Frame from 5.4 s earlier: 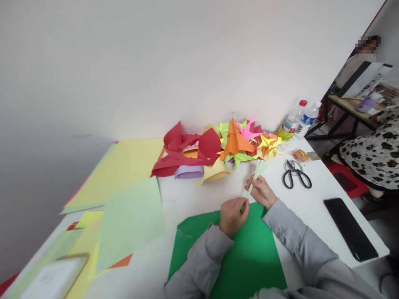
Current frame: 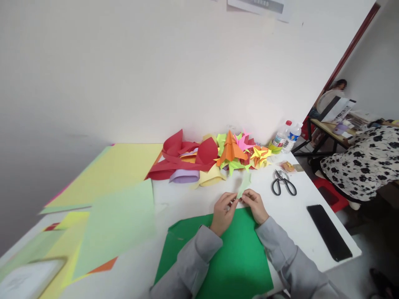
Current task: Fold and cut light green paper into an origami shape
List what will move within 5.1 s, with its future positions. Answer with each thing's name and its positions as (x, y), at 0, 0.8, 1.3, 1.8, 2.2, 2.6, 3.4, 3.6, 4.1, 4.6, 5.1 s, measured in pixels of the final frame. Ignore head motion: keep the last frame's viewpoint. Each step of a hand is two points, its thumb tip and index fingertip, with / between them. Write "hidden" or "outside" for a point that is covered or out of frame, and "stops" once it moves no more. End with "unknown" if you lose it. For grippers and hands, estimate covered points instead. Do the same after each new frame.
light green paper airplane: (244, 184) (252, 189) (253, 189) (256, 186) (256, 181) (258, 178) (290, 168) (285, 157) (271, 142) (277, 146) (264, 142)
left hand: (238, 199)/(241, 196) (227, 197)/(233, 192) (229, 197)/(234, 194) (230, 197)/(234, 195) (231, 198)/(235, 196) (231, 198)/(235, 196) (232, 196)/(237, 195) (233, 196)/(238, 194) (233, 196)/(238, 194) (235, 199)/(242, 197) (235, 199)/(242, 196)
right hand: (242, 195)/(242, 197) (243, 197)/(244, 198) (250, 199)/(250, 194) (255, 196)/(256, 195) (255, 194)/(255, 191) (254, 192)/(255, 189) (279, 169)/(282, 171) (276, 161)/(280, 163) (268, 143)/(268, 144) (277, 146)/(273, 146) (267, 145)/(269, 146)

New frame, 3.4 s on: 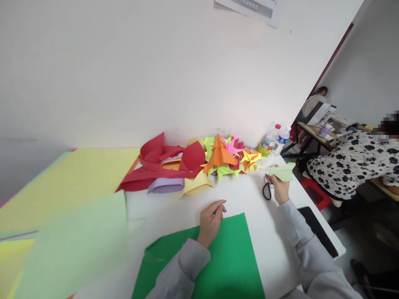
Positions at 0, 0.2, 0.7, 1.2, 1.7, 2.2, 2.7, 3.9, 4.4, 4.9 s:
light green paper airplane: (281, 172) (275, 162) (261, 146) (267, 149) (254, 146) (251, 150) stops
light green paper sheet: (78, 248) (78, 248) (78, 248) (78, 248) (78, 248) (78, 248) (78, 248) (57, 249) (53, 271) (230, 220)
left hand: (222, 206)/(226, 203) (222, 205)/(227, 203) (222, 205)/(228, 202) (225, 208)/(232, 205) (224, 208)/(232, 204) (225, 208)/(233, 205) (225, 208)/(233, 205) (139, 201)/(114, 211) (129, 212)/(124, 221) (226, 265)/(236, 254)
right hand: (269, 174)/(273, 175) (266, 166)/(270, 168) (258, 147)/(258, 147) (267, 149)/(263, 150) (257, 148)/(259, 149) (253, 148)/(251, 148) (261, 148)/(262, 149) (226, 214)/(229, 218) (226, 214)/(227, 216) (238, 210)/(240, 193)

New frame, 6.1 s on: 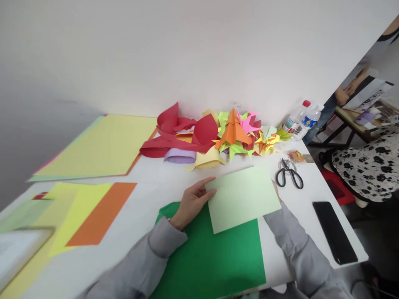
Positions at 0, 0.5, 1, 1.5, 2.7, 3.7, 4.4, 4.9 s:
light green paper sheet: (242, 198) (225, 192) (227, 191) (233, 188) (236, 185) (242, 187) (241, 188) (240, 195)
left hand: (216, 190)/(214, 177) (209, 187)/(206, 176) (208, 191)/(211, 183) (224, 210)/(228, 195) (230, 214)/(232, 194) (230, 211)/(237, 194) (228, 184)/(219, 185) (223, 183)/(213, 169)

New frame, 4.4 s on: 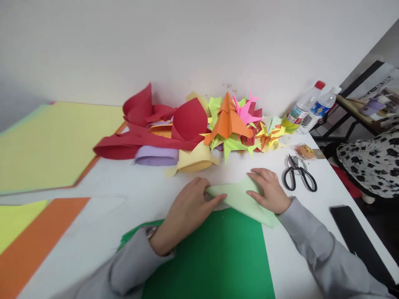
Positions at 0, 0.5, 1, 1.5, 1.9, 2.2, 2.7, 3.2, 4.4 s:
light green paper sheet: (243, 200) (236, 204) (211, 182) (214, 187) (216, 189) (216, 192) (205, 192) (202, 199) (199, 198)
left hand: (225, 192)/(212, 193) (215, 201)/(197, 177) (208, 164)/(203, 149) (208, 163)/(205, 149) (209, 164)/(207, 149) (215, 173)/(210, 156) (160, 137)/(177, 137) (126, 125)/(153, 131) (125, 126)/(138, 126)
right hand: (249, 192)/(247, 176) (249, 194)/(253, 169) (235, 177)/(240, 167) (238, 168)/(240, 167) (237, 168)/(239, 166) (235, 170)/(237, 169) (232, 176)/(233, 181) (229, 180)/(233, 183) (224, 180)/(227, 181)

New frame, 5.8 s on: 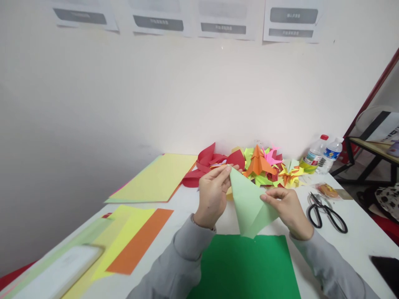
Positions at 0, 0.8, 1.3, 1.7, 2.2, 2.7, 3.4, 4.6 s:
light green paper sheet: (251, 206) (249, 207) (250, 209) (250, 208) (250, 208) (251, 209) (254, 217) (253, 211)
left hand: (233, 167)/(232, 167) (232, 165)/(230, 165) (230, 165)/(228, 165) (229, 165)/(226, 165) (229, 165)/(226, 166) (228, 165)/(227, 166) (239, 170)/(234, 169) (254, 185)/(241, 176)

